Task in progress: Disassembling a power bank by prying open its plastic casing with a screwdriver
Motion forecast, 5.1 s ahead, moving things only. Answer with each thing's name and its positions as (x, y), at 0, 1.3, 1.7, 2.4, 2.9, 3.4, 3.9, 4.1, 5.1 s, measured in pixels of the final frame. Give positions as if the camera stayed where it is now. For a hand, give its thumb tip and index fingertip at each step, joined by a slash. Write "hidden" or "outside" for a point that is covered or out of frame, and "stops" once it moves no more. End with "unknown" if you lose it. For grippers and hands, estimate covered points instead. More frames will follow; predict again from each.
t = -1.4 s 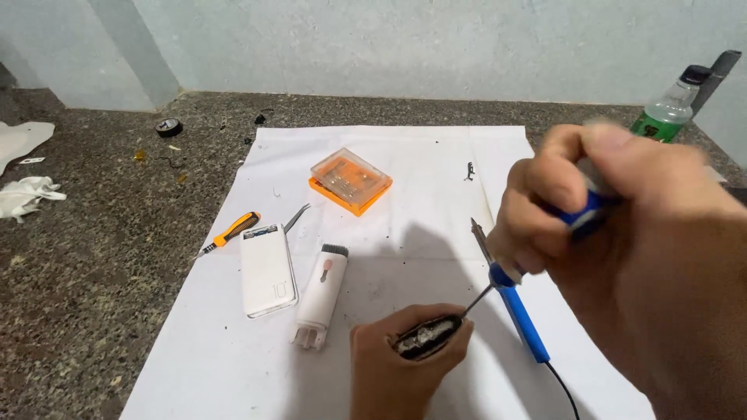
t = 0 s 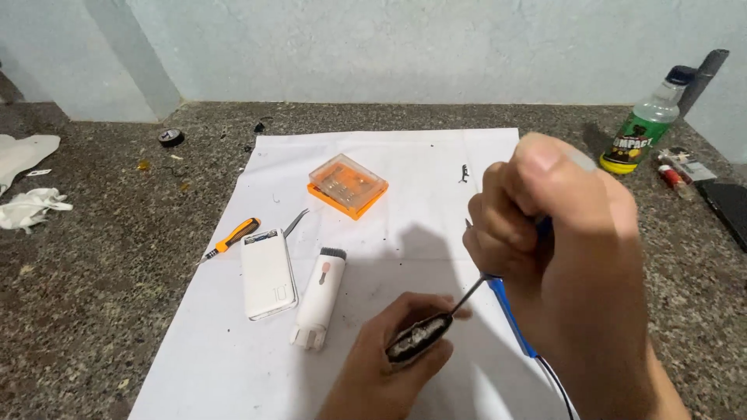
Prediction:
blue and grey screwdriver: (511, 251) (512, 243) (514, 236) (481, 224) (472, 223) (463, 216) (453, 218) (460, 219) (472, 219)
left hand: (450, 344)/(453, 313) (432, 366)/(423, 335) (436, 358)/(425, 328) (436, 347)/(421, 315) (434, 348)/(416, 321) (430, 347)/(415, 320) (429, 346)/(411, 320) (426, 350)/(414, 321) (421, 352)/(414, 320)
right hand: (529, 156)/(546, 210) (574, 159)/(582, 227) (570, 146)/(586, 219) (529, 135)/(541, 202) (517, 135)/(530, 204) (502, 132)/(521, 194) (496, 132)/(511, 197) (503, 129)/(516, 196) (499, 135)/(512, 205)

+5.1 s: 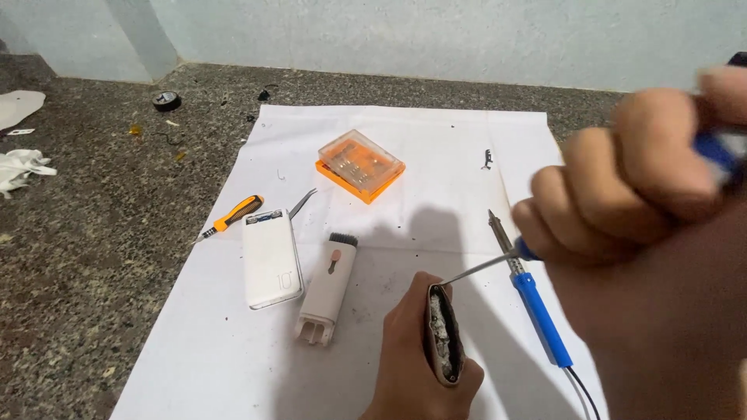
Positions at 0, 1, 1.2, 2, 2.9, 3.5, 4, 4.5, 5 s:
blue and grey screwdriver: (584, 222) (547, 233) (536, 233) (513, 184) (551, 187) (535, 204) (600, 219) (593, 253) (637, 238)
open-ended power bank with dark interior: (444, 335) (433, 334) (437, 333) hidden hidden hidden hidden (493, 356) (457, 326)
left hand: (451, 361)/(444, 325) (445, 361)/(434, 327) (451, 360)/(439, 325) (460, 275)/(485, 256) (493, 281)/(480, 284) (467, 300)/(484, 284) (493, 292)/(488, 301) (503, 338)/(484, 358) (477, 310)/(458, 353)
right hand: (649, 103)/(656, 208) (627, 129)/(645, 220) (597, 120)/(615, 209) (523, 98)/(559, 177) (567, 89)/(581, 177) (556, 50)/(506, 131) (650, 102)/(634, 177) (619, 105)/(578, 182) outside/(666, 185)

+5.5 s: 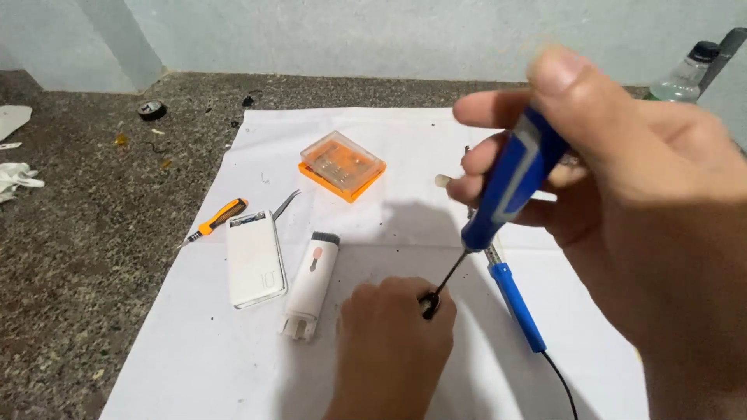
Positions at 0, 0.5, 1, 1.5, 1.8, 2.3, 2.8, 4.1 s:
blue and grey screwdriver: (490, 212) (497, 214) (522, 229) (476, 219) (480, 225) (478, 222) (478, 228) (508, 218)
left hand: (439, 298)/(428, 335) (434, 296)/(426, 325) (431, 292)/(425, 309) (442, 302)/(431, 327) (437, 304)/(429, 335) (440, 306)/(437, 338) (438, 303)/(439, 316) (431, 292)/(434, 296)
right hand: (548, 65)/(478, 149) (555, 54)/(542, 166) (531, 105)/(542, 191) (516, 74)/(482, 138) (553, 81)/(498, 164) (507, 76)/(469, 146) (522, 58)/(516, 175) (599, 90)/(502, 131)

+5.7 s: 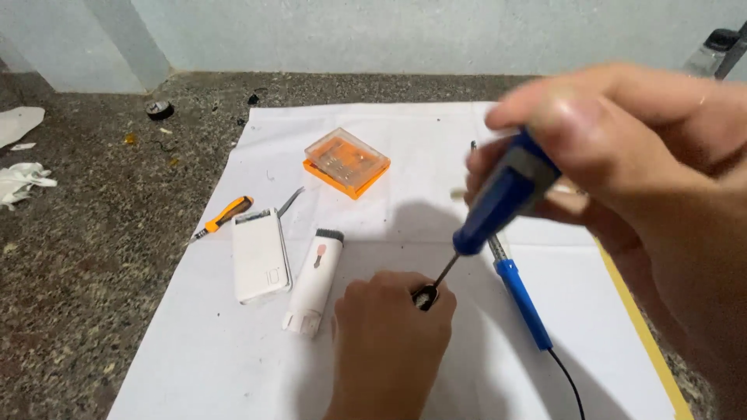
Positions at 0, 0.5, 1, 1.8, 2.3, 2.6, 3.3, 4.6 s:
blue and grey screwdriver: (488, 216) (490, 228) (520, 245) (597, 303) outside outside (633, 299) (483, 306)
open-ended power bank with dark interior: (423, 301) (429, 309) (444, 319) (447, 357) (449, 389) (417, 352) (416, 325) (411, 323)
left hand: (439, 293)/(441, 302) (440, 300)/(446, 317) (453, 316)/(453, 323) (493, 346)/(489, 350) outside/(459, 345) (471, 341)/(417, 310) (468, 292)/(428, 337) (436, 294)/(426, 338)
right hand: outside/(708, 156) (557, 79)/(487, 155) (587, 81)/(532, 196) (744, 208)/(629, 195) outside outside outside/(696, 305) (573, 137)/(531, 264)

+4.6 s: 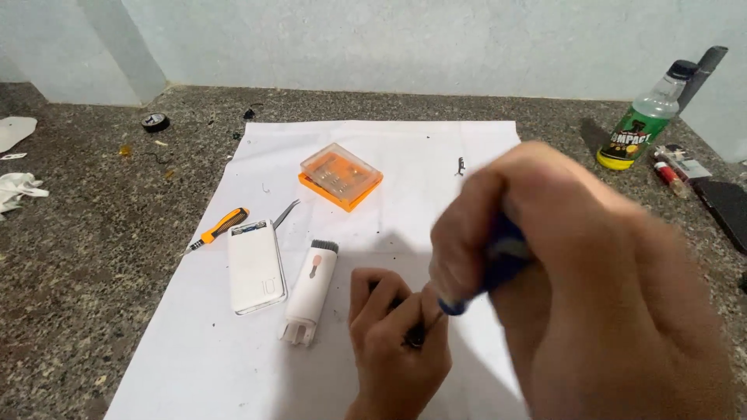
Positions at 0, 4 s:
blue and grey screwdriver: (469, 287) (456, 270)
right hand: (537, 148)/(508, 253) outside/(641, 125)

